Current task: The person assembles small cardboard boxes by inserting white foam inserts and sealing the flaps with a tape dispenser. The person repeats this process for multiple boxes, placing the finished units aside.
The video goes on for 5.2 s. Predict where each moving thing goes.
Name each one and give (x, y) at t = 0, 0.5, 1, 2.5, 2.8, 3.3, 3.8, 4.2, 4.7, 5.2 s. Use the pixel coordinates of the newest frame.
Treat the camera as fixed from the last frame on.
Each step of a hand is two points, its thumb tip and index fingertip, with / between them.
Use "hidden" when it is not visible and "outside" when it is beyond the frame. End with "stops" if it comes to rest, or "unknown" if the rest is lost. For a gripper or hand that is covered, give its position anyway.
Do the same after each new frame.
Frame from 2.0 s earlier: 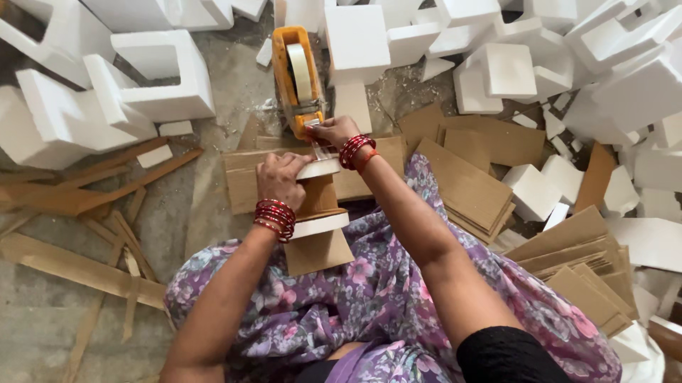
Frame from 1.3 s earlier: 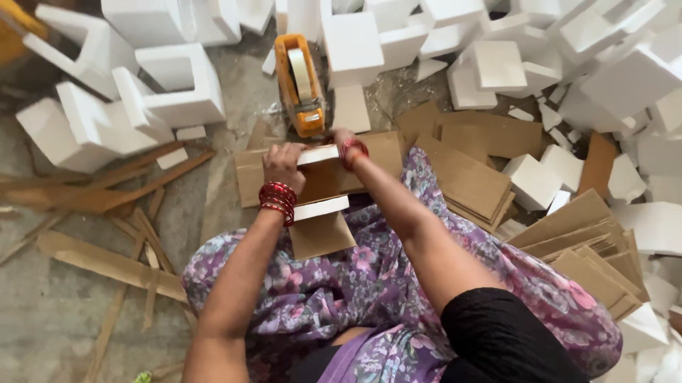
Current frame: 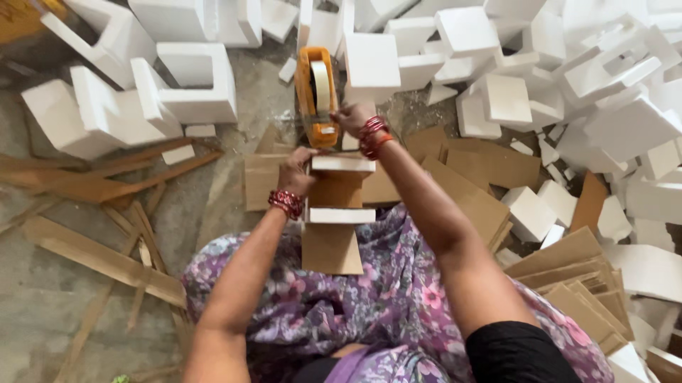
cardboard-wrapped foam box: (340, 194) (337, 195) (339, 199) (345, 202) (345, 202) (343, 201) (344, 207) stops
left hand: (322, 171)/(321, 153) (323, 170)/(327, 153) (319, 177)/(333, 155) (331, 187)/(330, 170) (333, 187)/(330, 169) (311, 171)/(313, 154) (335, 191)/(331, 173) (332, 193)/(329, 180) (331, 192)/(321, 177) (332, 194)/(322, 182)
right hand: (337, 119)/(337, 121) (343, 160)/(342, 164) (338, 194)/(339, 199) (323, 138)/(327, 145) (324, 139)/(330, 146) (330, 164)/(340, 163) (333, 164)/(336, 163) (355, 146)/(342, 163) (349, 167)/(353, 170) (336, 174)/(335, 178)

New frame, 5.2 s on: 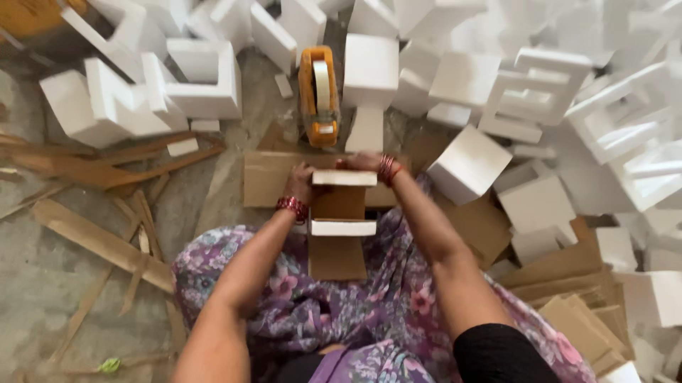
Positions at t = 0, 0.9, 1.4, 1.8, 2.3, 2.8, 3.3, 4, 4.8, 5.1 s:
cardboard-wrapped foam box: (341, 204) (341, 204) (354, 178) (344, 176) (313, 193) (314, 191) (311, 191) (317, 189) (321, 187) (324, 189)
left hand: (332, 190)/(323, 177) (318, 184)/(297, 182) (308, 161)/(303, 156) (323, 182)/(313, 142) (298, 175)/(315, 153) (302, 175)/(310, 153) (297, 175)/(301, 154) (307, 167)/(319, 152) (311, 173)/(325, 150) (313, 169)/(326, 151)
right hand: (338, 170)/(337, 174) (353, 181)/(354, 161) (373, 170)/(391, 163) (373, 172)/(375, 186) (347, 209)/(341, 204) (333, 186)/(335, 146) (331, 178)/(330, 155) (328, 173)/(326, 151) (333, 115)/(338, 122) (350, 182)/(350, 185)

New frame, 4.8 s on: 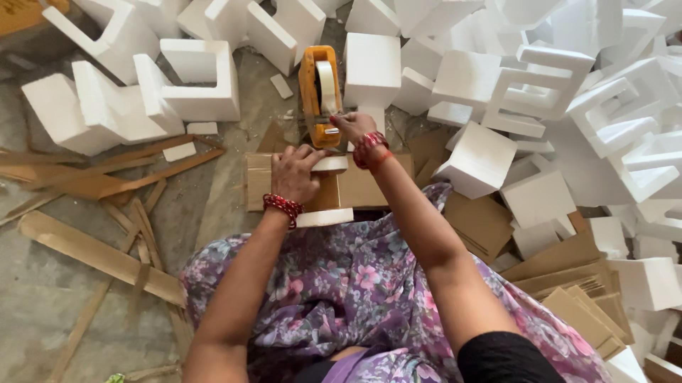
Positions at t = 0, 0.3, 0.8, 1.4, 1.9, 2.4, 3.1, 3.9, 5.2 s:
cardboard-wrapped foam box: (323, 189) (326, 191) (325, 193) (327, 193) (325, 199) (325, 195) (328, 187) (322, 190) (349, 197)
left hand: (312, 175)/(326, 152) (315, 171)/(327, 152) (315, 173)/(327, 157) (315, 176)/(327, 158) (313, 182)/(325, 164) (315, 178)/(328, 159) (318, 178)/(330, 158) (289, 178)/(301, 160) (334, 175)/(338, 158)
right hand: (330, 116)/(335, 121) (351, 183)/(351, 186) (347, 192)/(348, 193) (336, 175)/(347, 171) (336, 136)/(334, 146) (326, 138)/(327, 144) (341, 157)/(339, 148) (340, 175)/(341, 161) (349, 190)/(348, 192)

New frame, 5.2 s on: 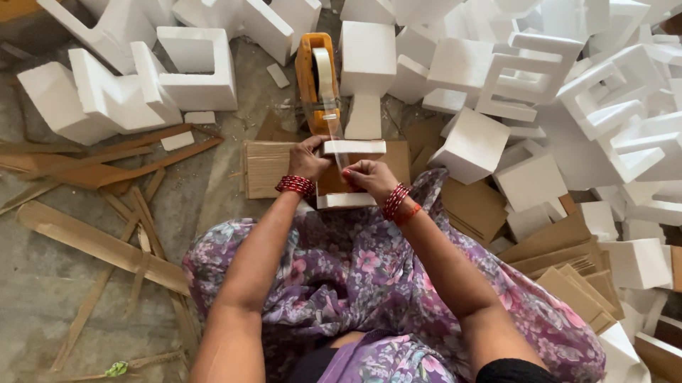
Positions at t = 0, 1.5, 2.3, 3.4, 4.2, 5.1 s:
cardboard-wrapped foam box: (347, 176) (351, 187) (350, 184) (350, 198) (350, 177) (349, 169)
left hand: (332, 154)/(335, 137) (336, 171)/(329, 152) (337, 171)/(331, 154) (335, 176)/(326, 160) (336, 168)/(341, 144) (330, 155)/(335, 138)
right hand: (347, 169)/(346, 172) (324, 116)/(327, 129) (328, 139)/(337, 140) (348, 174)/(349, 160) (329, 105)/(337, 105) (358, 175)/(361, 168)

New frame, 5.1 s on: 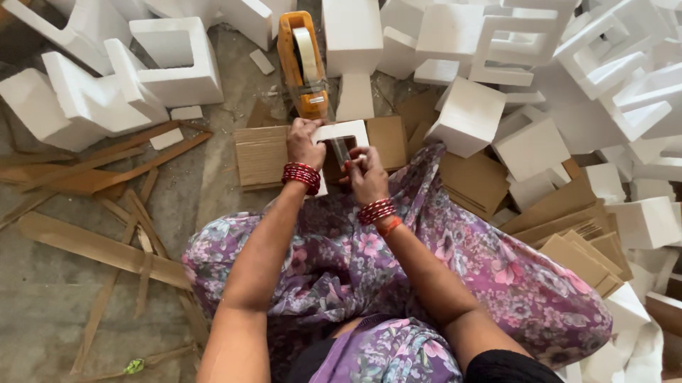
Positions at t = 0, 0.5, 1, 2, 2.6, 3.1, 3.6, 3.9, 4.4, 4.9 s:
cardboard-wrapped foam box: (340, 155) (341, 156) (339, 154) (341, 171) (348, 201) (372, 224) (362, 211) (375, 220) (376, 200) (369, 199)
left hand: (318, 142)/(322, 124) (317, 144)/(319, 128) (314, 144)/(317, 127) (316, 163)/(313, 145) (341, 215)/(346, 205) (372, 244)/(375, 246) (348, 218)/(349, 209) (354, 191)/(353, 180) (322, 161)/(321, 151) (365, 197)/(357, 175)
right hand: (348, 161)/(351, 154) (330, 160)/(334, 150) (325, 153)/(324, 150) (310, 107)/(312, 112) (336, 172)/(340, 168) (366, 210)/(371, 172) (384, 160)/(389, 147) (373, 188)/(373, 178) (390, 182)/(389, 168) (406, 191)/(411, 175)

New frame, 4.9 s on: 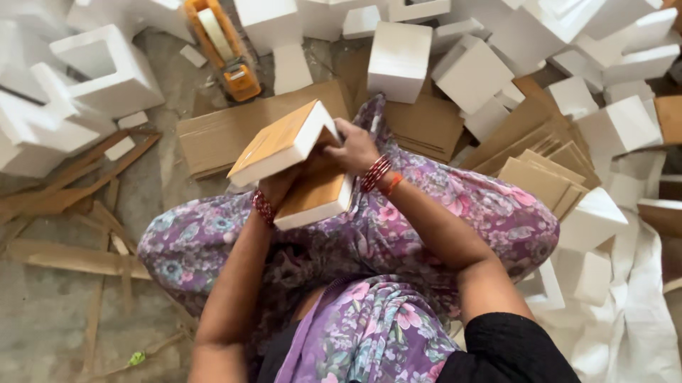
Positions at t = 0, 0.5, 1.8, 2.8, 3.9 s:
cardboard-wrapped foam box: (298, 165) (420, 102) hidden hidden hidden
white U-shaped foam insert: (399, 62) (399, 62) (317, 100) (285, 103) (256, 113)
long brown cardboard strip: (250, 122) (250, 122) (250, 122) (223, 135) (222, 130)
left hand: (299, 165)/(288, 145) (256, 188)/(258, 176) (223, 165)/(214, 116) (188, 134)/(171, 127) (223, 121)/(218, 110)
right hand: (325, 148)/(330, 131) (418, 127)/(421, 106) (294, 87)/(286, 54) (256, 105)/(263, 97) (222, 114)/(224, 108)

